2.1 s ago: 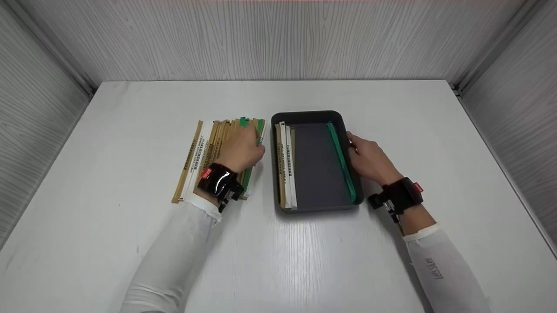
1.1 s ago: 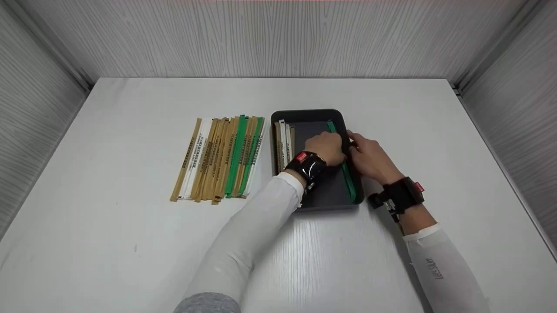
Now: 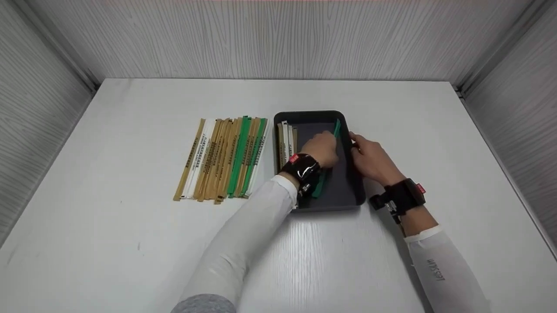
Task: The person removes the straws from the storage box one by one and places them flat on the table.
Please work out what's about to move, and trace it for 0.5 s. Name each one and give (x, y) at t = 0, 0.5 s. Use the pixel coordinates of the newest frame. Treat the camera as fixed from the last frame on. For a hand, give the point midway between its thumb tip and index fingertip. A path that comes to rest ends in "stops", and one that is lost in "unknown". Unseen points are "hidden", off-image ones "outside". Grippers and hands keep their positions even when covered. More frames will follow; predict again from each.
green wrapped straw: (327, 159) (310, 124)
left hand: (327, 145) (307, 117)

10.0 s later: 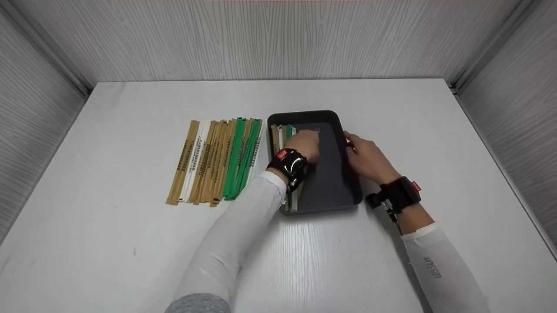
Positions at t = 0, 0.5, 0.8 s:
brown paper-wrapped straw: (307, 168) (317, 153) (318, 140)
left hand: (310, 151) (318, 131) (320, 118)

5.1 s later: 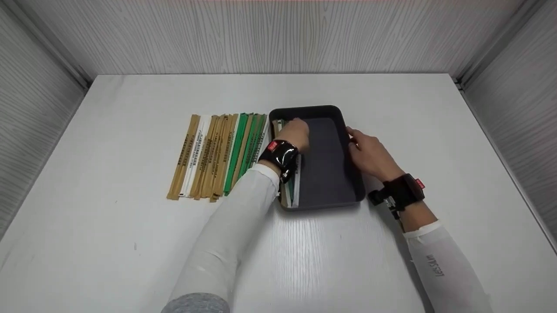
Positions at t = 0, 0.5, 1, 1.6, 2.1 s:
white paper-wrapped straw: (298, 165) (298, 165) (313, 163) (304, 160) (298, 122)
left hand: (299, 141) (298, 142) (308, 145) (306, 142) (297, 103)

